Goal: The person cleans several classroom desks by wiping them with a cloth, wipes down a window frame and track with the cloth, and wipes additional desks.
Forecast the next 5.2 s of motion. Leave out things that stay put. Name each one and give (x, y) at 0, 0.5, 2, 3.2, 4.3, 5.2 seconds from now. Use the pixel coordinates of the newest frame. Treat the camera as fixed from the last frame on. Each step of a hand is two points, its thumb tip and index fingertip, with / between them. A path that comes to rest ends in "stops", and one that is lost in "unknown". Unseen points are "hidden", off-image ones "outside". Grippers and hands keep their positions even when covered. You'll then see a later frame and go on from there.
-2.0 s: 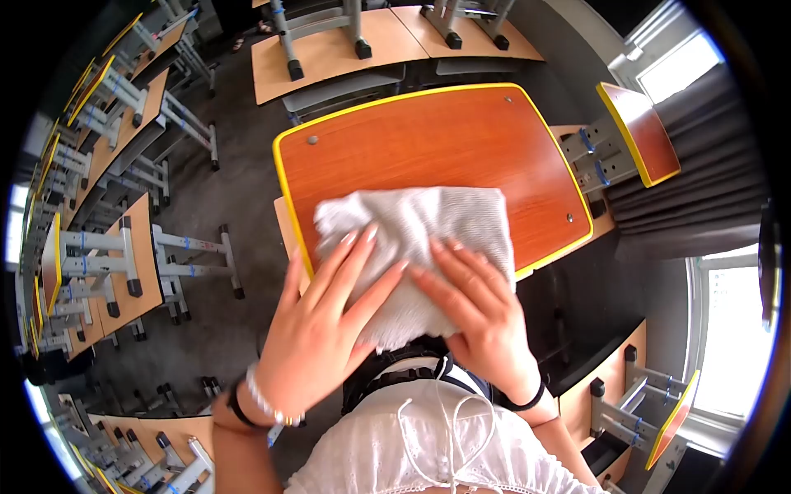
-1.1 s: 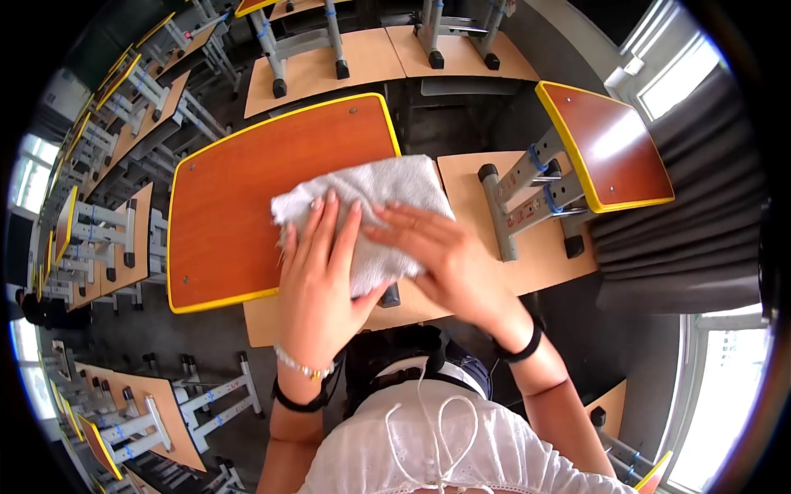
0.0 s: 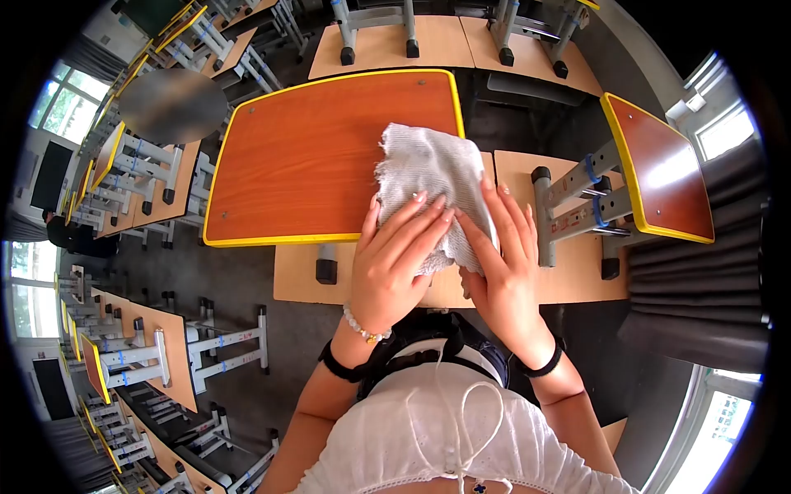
light gray cloth: (433, 195) (301, 201) (597, 397) (682, 319) (708, 268) (663, 206)
left hand: (429, 251)/(448, 214) (266, 249)/(275, 228) (591, 387)/(589, 379) (665, 321)/(671, 310) (698, 268)/(714, 255) (690, 199)/(681, 180)
right hand: (473, 265)/(459, 215) (303, 247)/(289, 221) (602, 432)/(615, 441) (701, 327)/(690, 348) (696, 279)/(722, 252) (662, 221)/(671, 183)

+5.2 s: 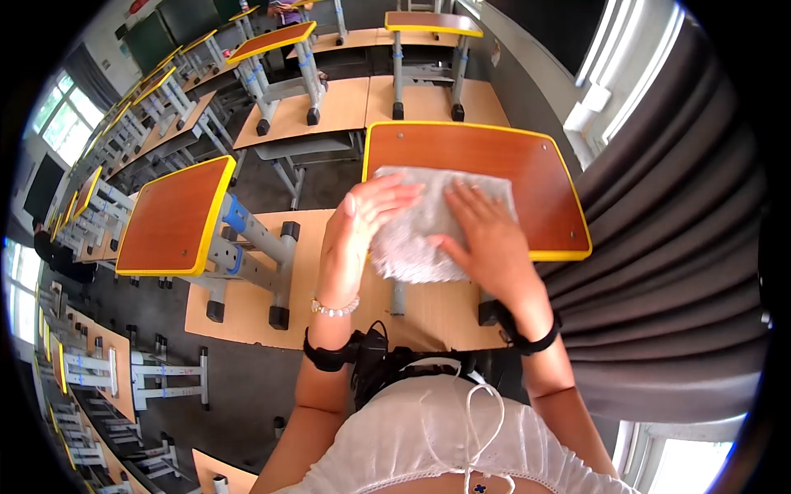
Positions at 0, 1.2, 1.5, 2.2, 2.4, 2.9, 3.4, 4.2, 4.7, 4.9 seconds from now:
light gray cloth: (435, 222) (502, 229) (400, 227) (543, 215) (536, 187) (446, 157) (430, 199) (556, 227) (422, 245) (390, 244)
left hand: (352, 198)/(400, 180) (496, 287)/(504, 234) (375, 285)/(376, 246) (547, 265)/(549, 206) (477, 248)/(471, 190) (362, 216)/(355, 177) (414, 250)/(393, 205) (546, 250)/(548, 215) (377, 281)/(389, 254) (341, 277)/(340, 245)
right hand: (432, 241)/(453, 191) (494, 272)/(515, 222) (385, 271)/(386, 219) (559, 242)/(564, 200) (551, 187)/(550, 154) (451, 150)/(431, 118) (441, 222)/(401, 184) (569, 254)/(568, 213) (406, 294)/(410, 239) (365, 266)/(366, 224)

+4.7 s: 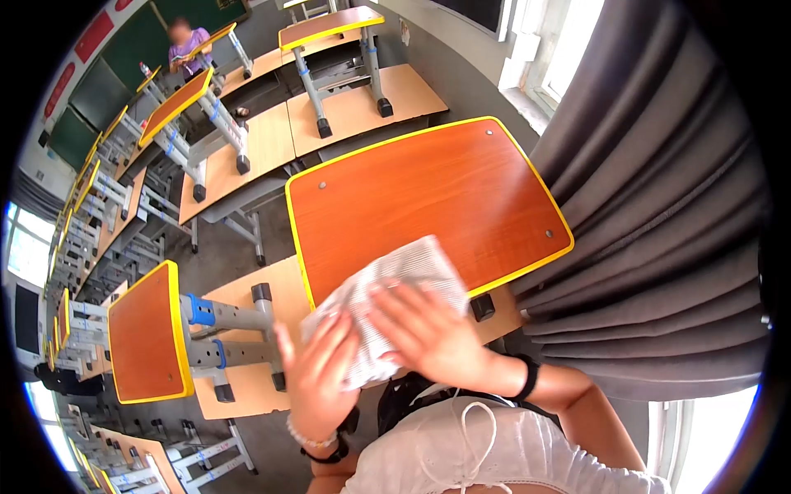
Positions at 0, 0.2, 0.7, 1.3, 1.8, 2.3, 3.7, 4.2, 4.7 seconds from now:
light gray cloth: (386, 306) (353, 313) (423, 294) (552, 261) (577, 387) (635, 439) (667, 428) (635, 473) hidden
left hand: (354, 359)/(355, 332) (319, 361)/(304, 332) (393, 332)/(384, 305) (540, 279)/(556, 257) (562, 386)/(582, 374) (636, 431)/(646, 427) (647, 410)/(647, 408) (634, 439)/(633, 443) (575, 479)/(572, 483)
right hand: (387, 361)/(370, 309) (336, 350)/(319, 312) (432, 328)/(416, 305) (559, 295)/(573, 274) (586, 391)/(585, 379) (628, 452)/(631, 434) (672, 439)/(672, 428) (626, 480)/(625, 478) unknown

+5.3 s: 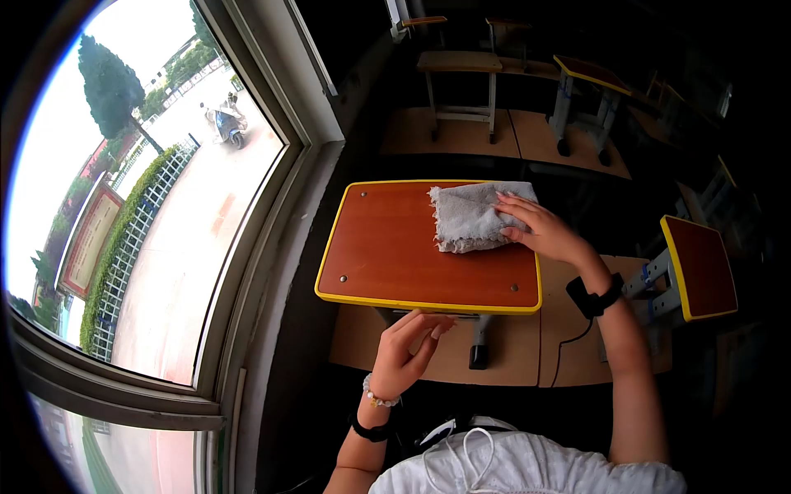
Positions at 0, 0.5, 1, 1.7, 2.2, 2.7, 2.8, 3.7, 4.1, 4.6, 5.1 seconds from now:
light gray cloth: (480, 216) (485, 292) (338, 283) (464, 301) (460, 316) (491, 287) (492, 282) (390, 301) (513, 307) (398, 302) (389, 276)
left hand: (435, 334)/(448, 320) (425, 303)/(413, 259) (308, 309)/(309, 283) (450, 342)/(455, 288) (420, 356)/(437, 332) (478, 341)/(488, 288) (468, 323)/(487, 287) (363, 330)/(387, 305) (482, 328)/(510, 306) (354, 334)/(372, 297) (346, 274)/(354, 235)
right hand: (501, 236)/(496, 208) (495, 327)/(499, 284) (324, 318)/(326, 280) (452, 345)/(461, 310) (487, 334)/(508, 334) (506, 295)/(518, 266) (502, 302)/(518, 273) (416, 322)/(409, 298) (532, 340)/(534, 307) (411, 339)/(404, 287) (395, 283)/(390, 224)

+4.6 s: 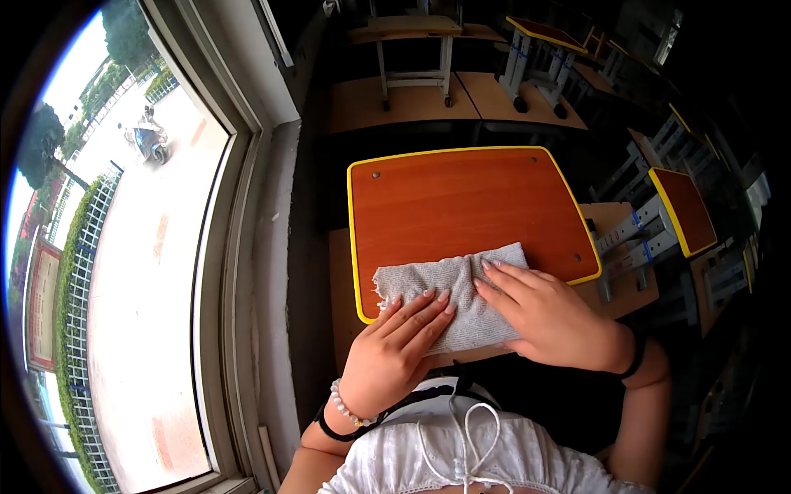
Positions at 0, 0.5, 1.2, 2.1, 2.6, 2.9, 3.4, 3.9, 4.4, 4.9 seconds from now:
light gray cloth: (452, 299) (424, 270) (428, 270) stops
left hand: (432, 356)/(454, 307) (396, 284)/(393, 230) (385, 325)/(408, 281) (542, 457)/(542, 447) (536, 458)/(540, 444) (538, 456)/(542, 443) (550, 462)/(554, 446) (557, 453)/(567, 436) (548, 437)/(552, 425) (542, 438)/(546, 426)
right hand: (502, 339)/(484, 283) (455, 280)/(424, 207) (511, 282)/(515, 266) (342, 356)/(330, 356) (342, 371)/(330, 369) (346, 369)/(335, 371) (356, 371)/(345, 368) (360, 360)/(354, 365) (352, 362)/(361, 370) (360, 371)/(350, 368)

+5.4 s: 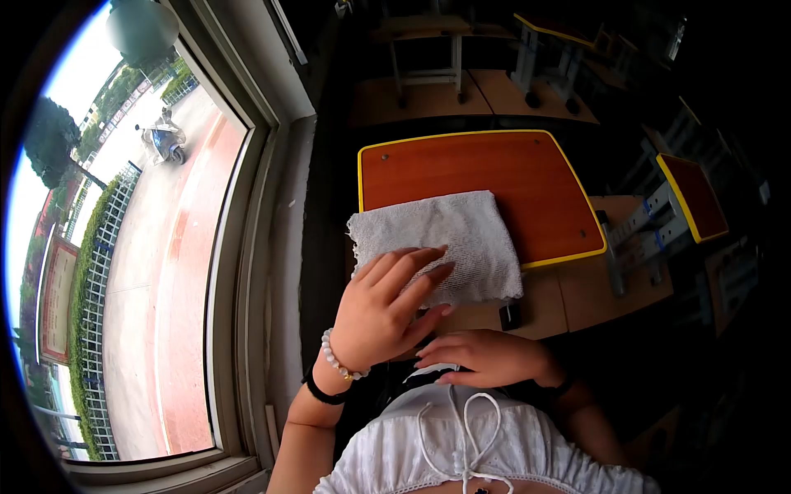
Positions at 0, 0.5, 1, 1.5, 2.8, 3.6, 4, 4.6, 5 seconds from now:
light gray cloth: (435, 247) (428, 246) (546, 254) (441, 274) (497, 151) (549, 249) (535, 231) (518, 200) (515, 210)
left hand: (443, 307)/(448, 266) (409, 291)/(437, 248) (546, 281)/(562, 246) (407, 318)/(444, 269) (507, 185)/(485, 161) (508, 333)/(569, 285) (545, 386)/(596, 383) (543, 370)/(595, 379) (499, 326)/(550, 303)
right hand: (440, 379)/(426, 368) (475, 273)/(456, 240) (591, 296)/(577, 253) (494, 307)/(464, 265) (535, 168)/(503, 147) (597, 270)/(583, 239) (585, 199)/(593, 208) (568, 183)/(575, 188) (571, 193)/(575, 207)

